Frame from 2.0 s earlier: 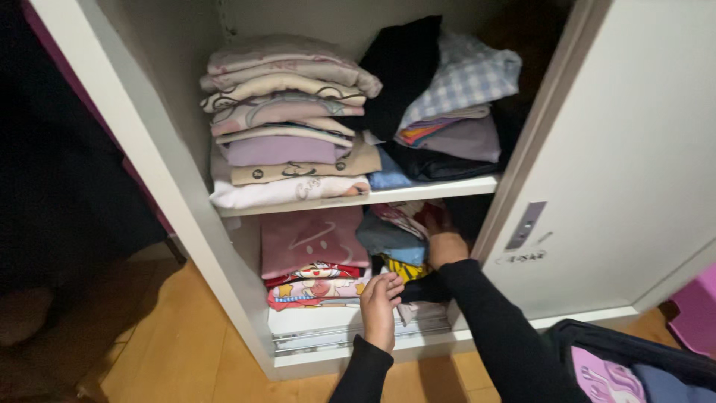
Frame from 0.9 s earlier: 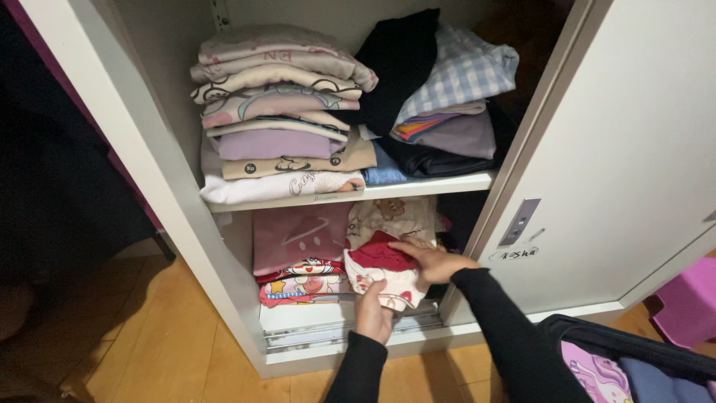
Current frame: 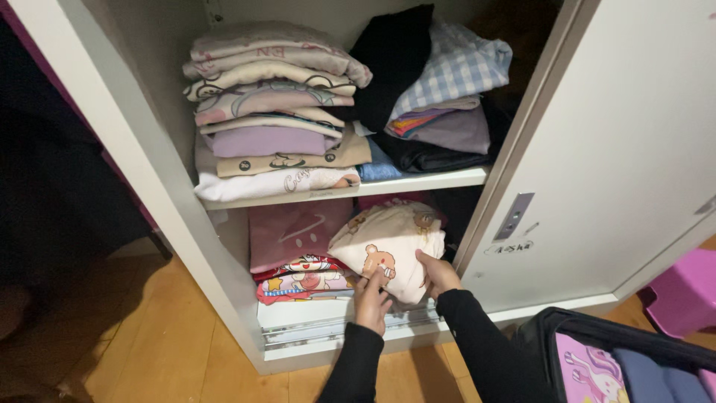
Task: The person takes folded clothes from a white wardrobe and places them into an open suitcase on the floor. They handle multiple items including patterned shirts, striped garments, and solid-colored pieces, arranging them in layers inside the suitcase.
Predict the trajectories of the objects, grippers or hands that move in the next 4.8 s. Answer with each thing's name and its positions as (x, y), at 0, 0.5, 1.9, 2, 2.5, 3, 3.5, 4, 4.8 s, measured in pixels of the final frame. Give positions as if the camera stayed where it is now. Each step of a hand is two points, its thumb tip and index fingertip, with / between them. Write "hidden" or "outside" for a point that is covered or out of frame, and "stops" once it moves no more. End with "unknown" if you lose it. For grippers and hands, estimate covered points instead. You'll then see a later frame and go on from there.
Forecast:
cream bear-print garment: (392, 246) (402, 279) outside outside outside outside outside outside outside
pink cartoon-print shirt: (386, 201) (386, 201) (386, 201) (386, 201) (386, 201) (386, 201) (386, 201) (386, 201) (397, 213)
left hand: (377, 270)/(377, 271) (358, 267)/(378, 261) outside outside outside/(681, 397) outside (575, 346)/(576, 340) (414, 310)/(424, 307) (385, 297)/(400, 294)
right hand: (418, 251)/(410, 256) (429, 318)/(419, 301) outside outside outside outside outside (492, 307)/(493, 304) (420, 231)/(415, 227)

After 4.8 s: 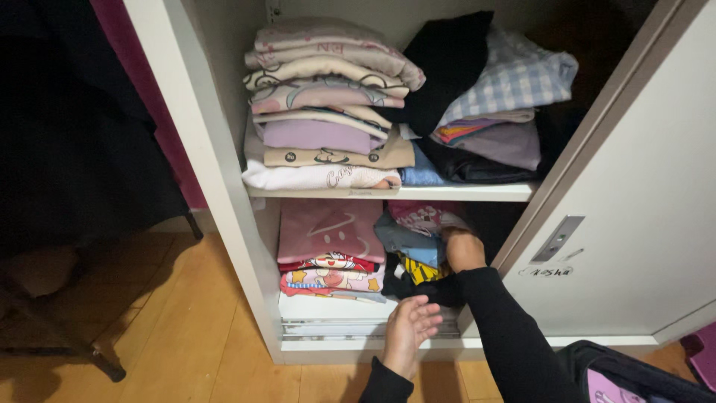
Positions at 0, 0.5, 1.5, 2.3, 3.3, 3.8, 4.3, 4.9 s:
pink cartoon-print shirt: (427, 217) (413, 298) outside outside outside outside outside outside
left hand: (411, 299)/(426, 299) (382, 310)/(410, 292) (493, 341)/(550, 330) outside outside outside outside outside
right hand: (450, 238)/(446, 233) (392, 333)/(391, 316) (636, 340)/(638, 339) outside outside outside outside outside/(583, 385)

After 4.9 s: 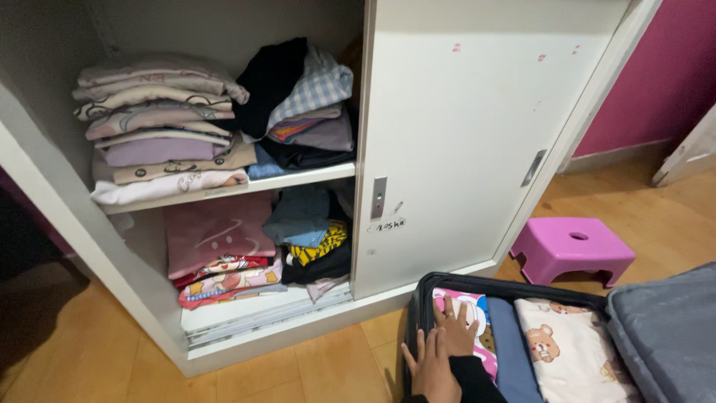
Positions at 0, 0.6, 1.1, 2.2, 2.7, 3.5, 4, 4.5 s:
pink cartoon-print shirt: (467, 327) (457, 322) (514, 328) stops
light blue patterned garment: (299, 217) (299, 217) (299, 217) (280, 218) (348, 261) (529, 309) (510, 326) (521, 353)
left hand: (449, 377)/(438, 330) (388, 308)/(382, 293) (311, 292)/(314, 284) (288, 282)/(304, 275) (319, 283)/(328, 274) (463, 326)/(469, 309) (489, 319)/(492, 313) (495, 331)/(501, 323)
right hand: (434, 328)/(435, 301) (445, 298)/(440, 293) (324, 260)/(326, 260) (310, 219)/(297, 205) (343, 204)/(349, 204) (582, 249)/(588, 247) (487, 357)/(492, 331) (552, 361)/(536, 340)

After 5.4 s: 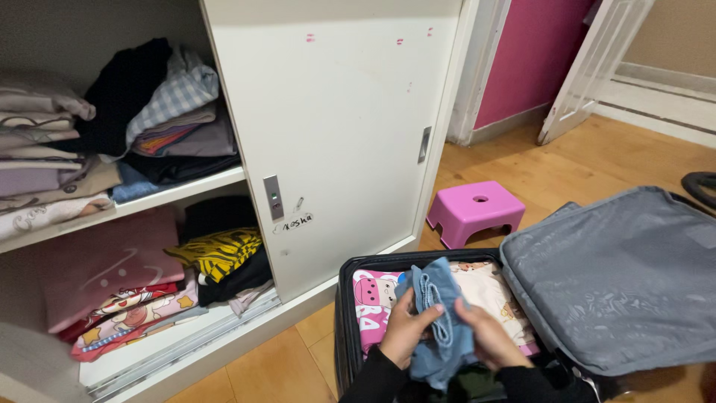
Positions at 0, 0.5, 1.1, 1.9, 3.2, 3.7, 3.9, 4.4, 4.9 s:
light blue patterned garment: (437, 319) (512, 260) (450, 295) (439, 297) (448, 293) stops
yellow black-striped garment: (218, 251) (218, 251) (218, 251) (218, 251) (218, 251) (212, 243) (194, 235) (230, 279) (367, 291)
left hand: (435, 307)/(428, 285) (384, 313)/(382, 307) (384, 312)/(384, 308) (383, 312)/(386, 312) (207, 316)/(224, 308) (191, 320)/(205, 312) (194, 309)/(208, 301) (184, 283)/(213, 265) (314, 272)/(340, 267)
right hand: (457, 299)/(441, 304) (513, 226)/(505, 238) (472, 267)/(469, 267) (456, 287)/(459, 293) (211, 289)/(212, 275) (211, 251)/(225, 245) (212, 235)/(215, 222) (242, 256)/(241, 234) (401, 269)/(388, 266)

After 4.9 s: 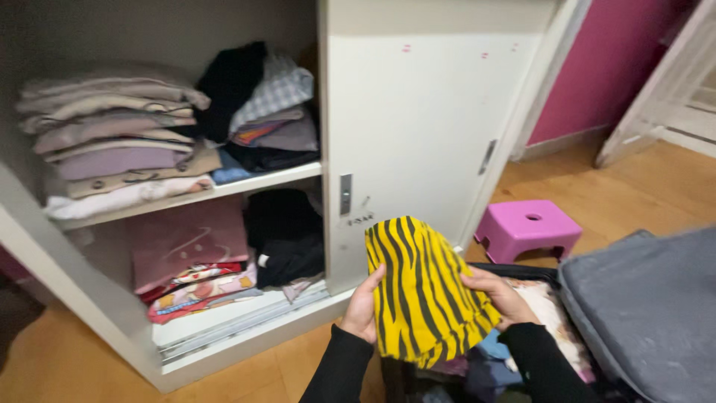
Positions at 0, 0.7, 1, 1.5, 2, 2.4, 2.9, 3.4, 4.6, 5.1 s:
yellow black-striped garment: (425, 293) (449, 314) (443, 312) (444, 314) (443, 293) stops
left hand: (381, 268)/(405, 267) (429, 335)/(424, 300) (438, 335)/(416, 304) (440, 344)/(423, 313) (336, 297)/(340, 295) (268, 305)/(275, 301) (224, 317)/(233, 309) (228, 320)/(239, 313) (248, 297)/(258, 294) (147, 172)/(117, 135)
right hand: (464, 277)/(448, 272) (479, 304)/(474, 299) (444, 310)/(444, 289) (427, 319)/(442, 295) (398, 289)/(403, 281) (295, 286)/(296, 282) (247, 268)/(245, 258) (296, 257)/(287, 220) (263, 249)/(269, 232) (202, 217)/(202, 213)

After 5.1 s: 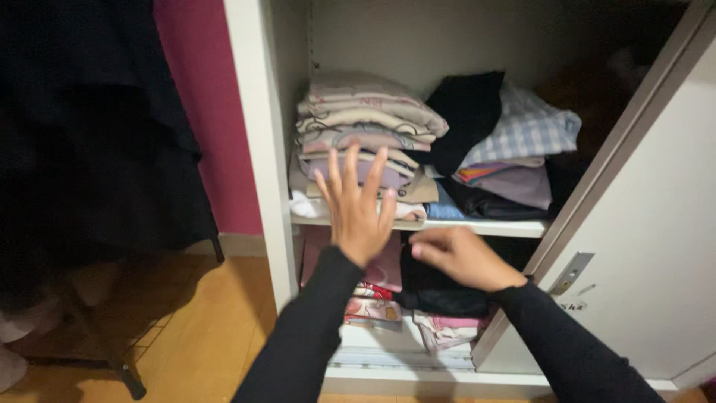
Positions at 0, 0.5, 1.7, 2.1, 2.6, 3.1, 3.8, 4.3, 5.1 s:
white garment with pink print: (371, 96) (363, 94) (708, 346) outside outside outside outside outside outside
left hand: (389, 195)/(382, 156) (387, 189)/(369, 140) (588, 365)/(656, 365) outside outside outside outside outside (550, 349)/(562, 343)
right hand: (416, 253)/(411, 245) (357, 97)/(361, 68) outside outside outside outside outside outside outside

